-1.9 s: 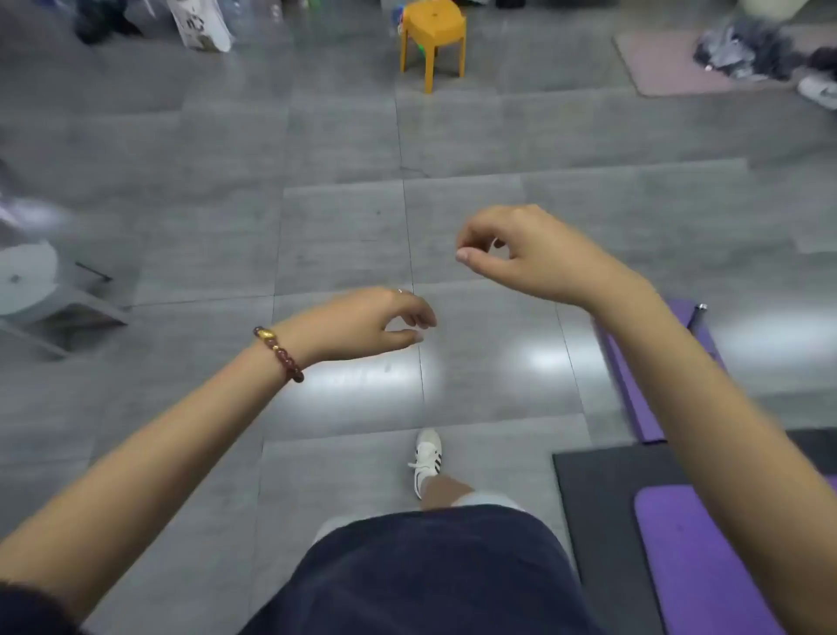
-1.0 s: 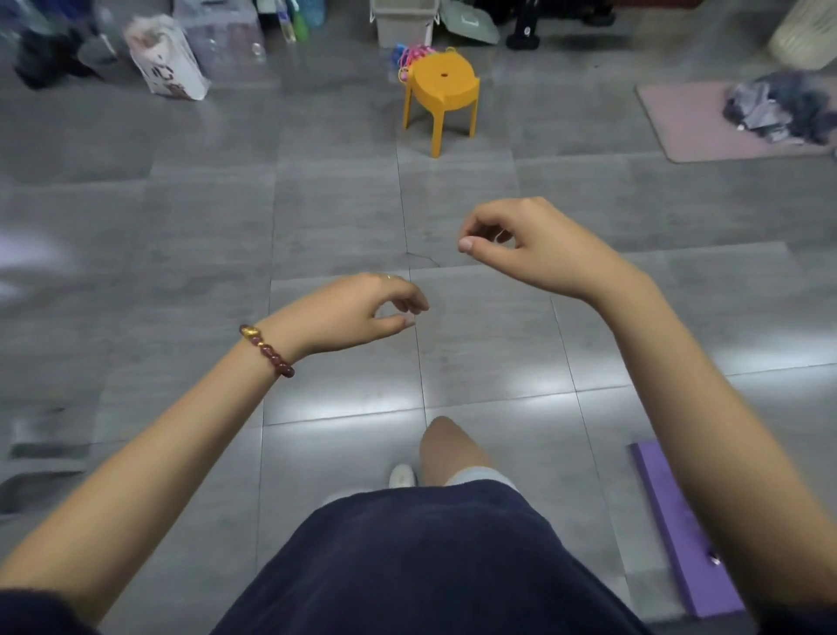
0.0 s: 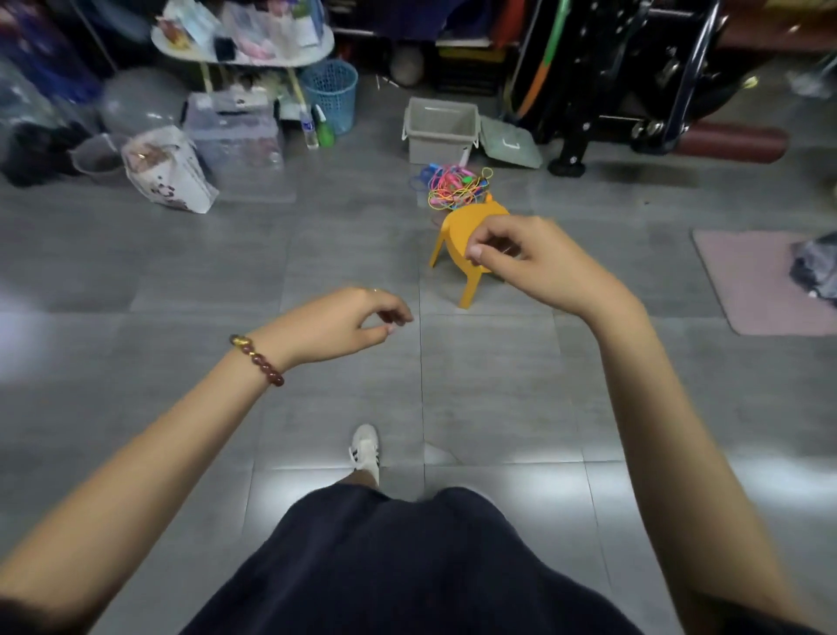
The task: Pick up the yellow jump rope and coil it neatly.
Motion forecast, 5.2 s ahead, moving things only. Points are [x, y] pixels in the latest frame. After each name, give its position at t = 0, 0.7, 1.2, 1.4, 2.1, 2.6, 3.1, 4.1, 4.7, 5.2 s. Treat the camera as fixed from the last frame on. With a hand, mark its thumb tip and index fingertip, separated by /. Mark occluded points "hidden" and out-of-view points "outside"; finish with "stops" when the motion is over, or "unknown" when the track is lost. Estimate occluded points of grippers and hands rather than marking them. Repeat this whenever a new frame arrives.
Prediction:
yellow jump rope with orange handles: [468, 189] [468, 189] [468, 189] [468, 189] [468, 189] [468, 189] [468, 189] [473, 188] [494, 163] [496, 130]
left hand: [387, 324]/[407, 318] [403, 65]/[418, 65] outside outside outside [491, 50]/[491, 57] [467, 131]/[471, 131] [494, 189]/[495, 187] [503, 158]/[510, 150] [498, 109]/[500, 98]
right hand: [471, 249]/[469, 257] [457, 1]/[454, 6] outside outside outside [514, 65]/[512, 67] [486, 112]/[484, 115] [521, 141]/[518, 141] [514, 141]/[518, 138] [505, 102]/[504, 96]

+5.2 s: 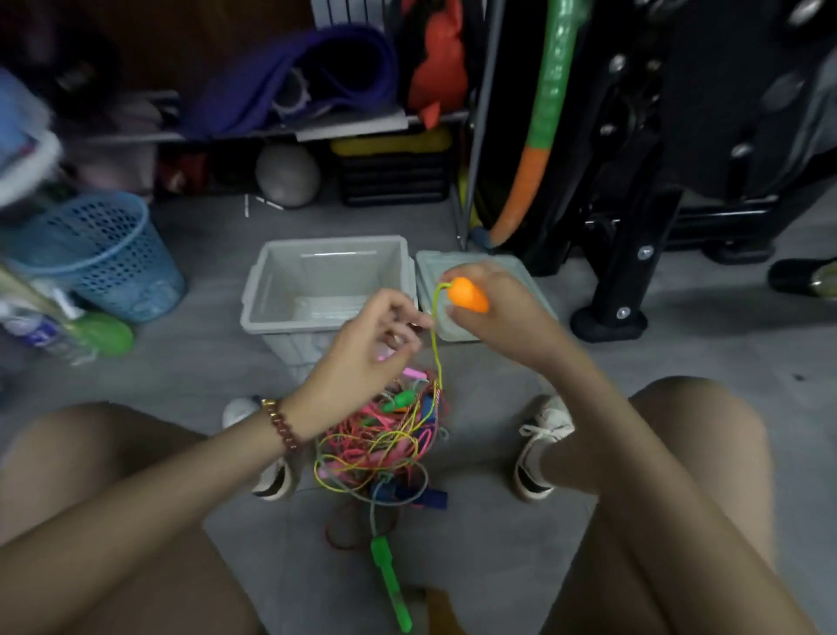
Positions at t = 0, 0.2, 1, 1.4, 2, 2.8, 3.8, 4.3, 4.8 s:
yellow jump rope with orange handles: [438, 360] [425, 310] [409, 319] [439, 281] [421, 300] [472, 318] [457, 314] [415, 325] [471, 338]
left hand: [420, 346]/[417, 310] [433, 341]/[431, 294] [380, 260]/[371, 270] [412, 315]/[409, 332] [360, 292]/[358, 300] [386, 377]/[385, 397] [397, 331]/[398, 336] [306, 254]/[294, 276] [393, 321]/[400, 298]
right hand: [444, 308]/[437, 283] [425, 262]/[411, 243] [382, 298]/[386, 287] [428, 221]/[423, 223] [413, 296]/[413, 262] [457, 230]/[462, 228] [434, 269]/[438, 262] [470, 326]/[458, 305] [437, 292]/[432, 277]

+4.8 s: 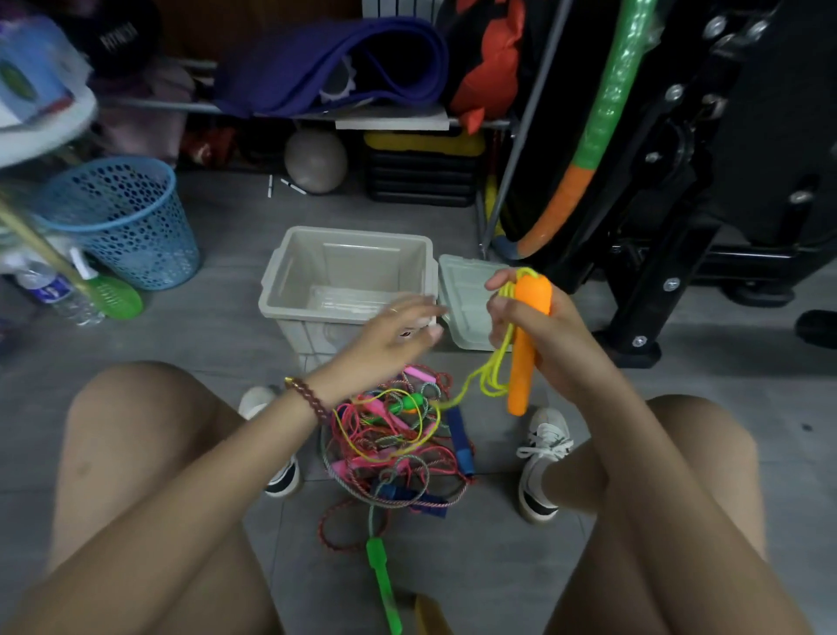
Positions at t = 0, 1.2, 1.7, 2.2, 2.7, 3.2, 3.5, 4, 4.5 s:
yellow jump rope with orange handles: [504, 354] [466, 359] [530, 308] [483, 343] [503, 341] [554, 331] [485, 379] [451, 379] [524, 321]
left hand: [433, 328]/[442, 305] [434, 294]/[427, 285] [389, 337]/[385, 357] [433, 300]/[438, 273] [457, 320]/[448, 341] [396, 355]/[393, 370] [413, 330]/[419, 318] [429, 292]/[442, 261] [426, 379]/[414, 401]
right hand: [491, 306]/[487, 290] [430, 347]/[436, 338] [536, 263]/[542, 255] [462, 331]/[460, 279] [492, 313]/[493, 299] [544, 282]/[557, 242] [457, 359]/[434, 305] [430, 366]/[408, 342] [533, 287]/[524, 260]

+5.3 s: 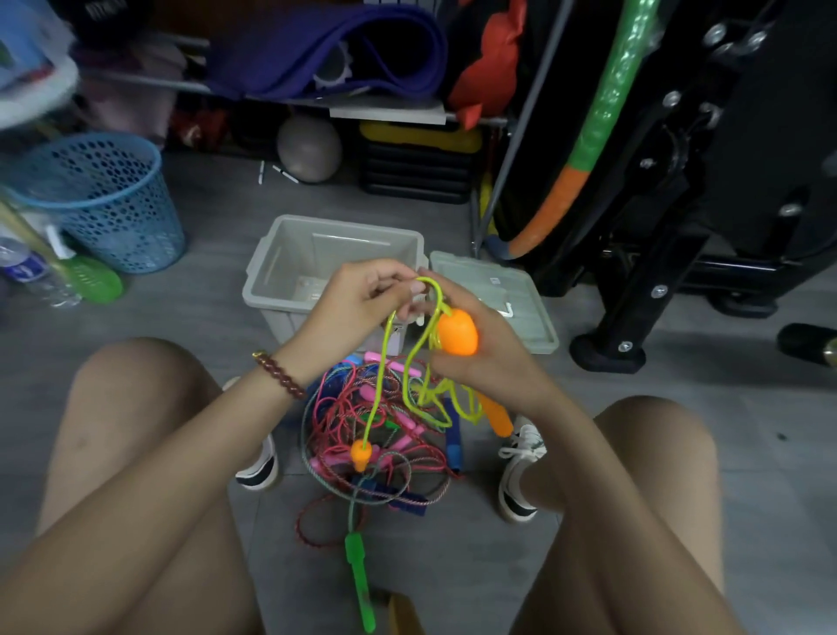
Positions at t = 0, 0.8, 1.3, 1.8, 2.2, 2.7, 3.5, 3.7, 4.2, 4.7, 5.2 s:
yellow jump rope with orange handles: [438, 367] [519, 311] [450, 363] [453, 334] [433, 343] [441, 340] [425, 346] [416, 339] [410, 327] [445, 289] [421, 330]
left hand: [420, 285]/[429, 289] [390, 373]/[389, 391] [389, 286]/[411, 296] [409, 301]/[404, 246] [401, 273]/[389, 228] [413, 256]/[413, 238] [432, 292]/[430, 270] [423, 286]/[423, 264] [416, 274]/[415, 254] [390, 258]/[426, 289] [431, 346]/[422, 346]
right hand: [424, 361]/[413, 275] [537, 287]/[548, 253] [492, 356]/[501, 301] [465, 288]/[466, 260] [427, 319]/[419, 272] [428, 333]/[437, 248] [431, 352]/[415, 271] [401, 376]/[418, 256] [404, 361]/[412, 248] [447, 313]/[486, 220] [438, 356]/[415, 274]

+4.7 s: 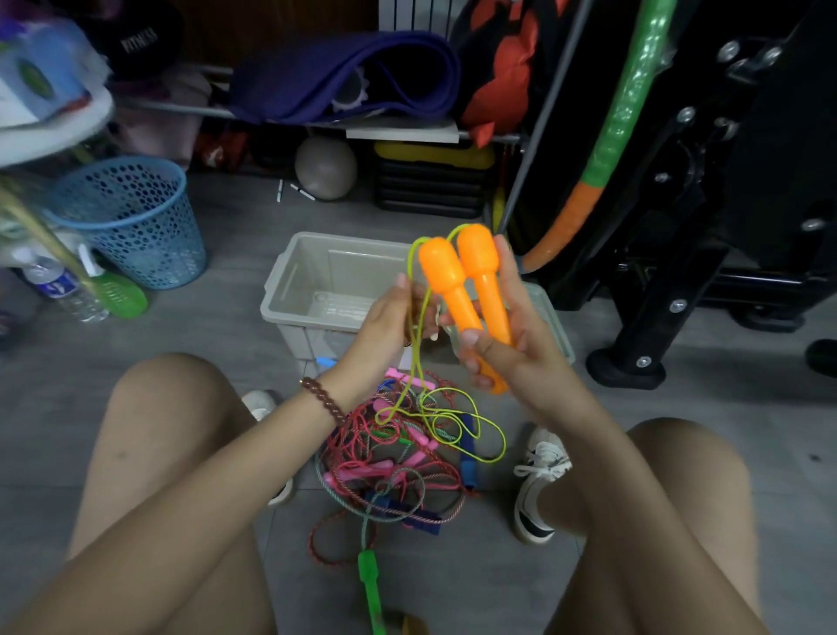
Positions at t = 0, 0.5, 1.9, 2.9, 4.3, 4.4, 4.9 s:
yellow jump rope with orange handles: [460, 308] [436, 348] [443, 393] [465, 307] [468, 318] [475, 308] [477, 293]
left hand: [406, 277]/[442, 307] [447, 364]/[437, 364] [460, 328]/[449, 337] [450, 292]/[452, 315] [390, 251]/[394, 232] [407, 283]/[427, 256] [442, 306]/[438, 316]
right hand: [463, 332]/[501, 240] [453, 374]/[431, 293] [483, 426]/[455, 384] [470, 327]/[493, 290] [487, 338]/[470, 310] [494, 331]/[467, 316] [490, 322]/[448, 322]

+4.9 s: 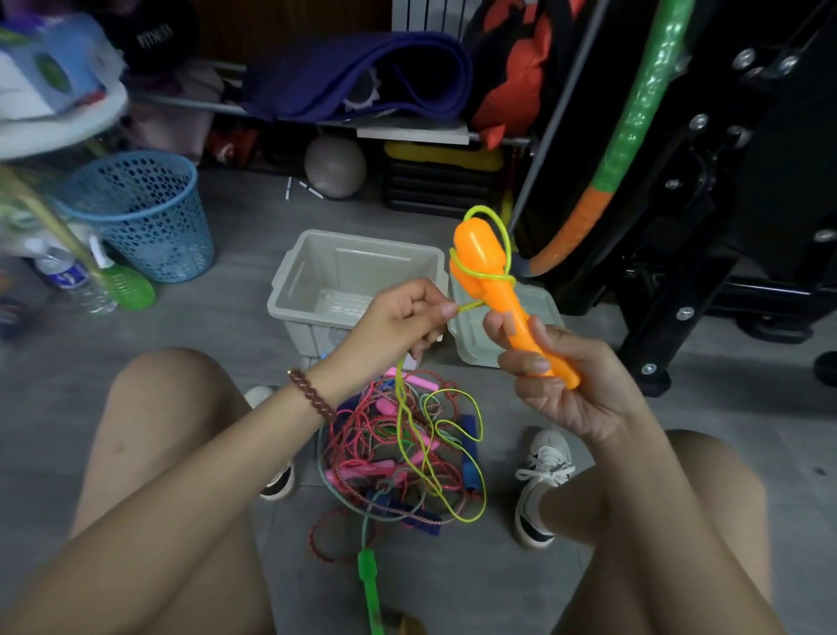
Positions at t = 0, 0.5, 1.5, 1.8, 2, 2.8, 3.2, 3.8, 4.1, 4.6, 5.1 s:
yellow jump rope with orange handles: [487, 295] [494, 286] [458, 344] [456, 346] [456, 347] [479, 303] [495, 312] [520, 312] [448, 390] [432, 402] [518, 296]
left hand: [450, 307]/[447, 317] [448, 308]/[437, 318] [411, 285]/[431, 269] [434, 299]/[438, 286] [431, 300]/[444, 288] [455, 320]/[475, 337] [444, 334]/[431, 364] [451, 333]/[430, 334] [460, 340]/[453, 338] [448, 345]/[442, 344] [442, 330]/[449, 351]
right hand: [498, 324]/[457, 322] [527, 320]/[495, 301] [479, 372]/[479, 325] [476, 377]/[485, 283] [470, 377]/[469, 285] [494, 337]/[490, 275] [507, 340]/[528, 299] [543, 339]/[553, 300] [476, 408]/[457, 368] [464, 433]/[451, 379] [534, 334]/[548, 275]

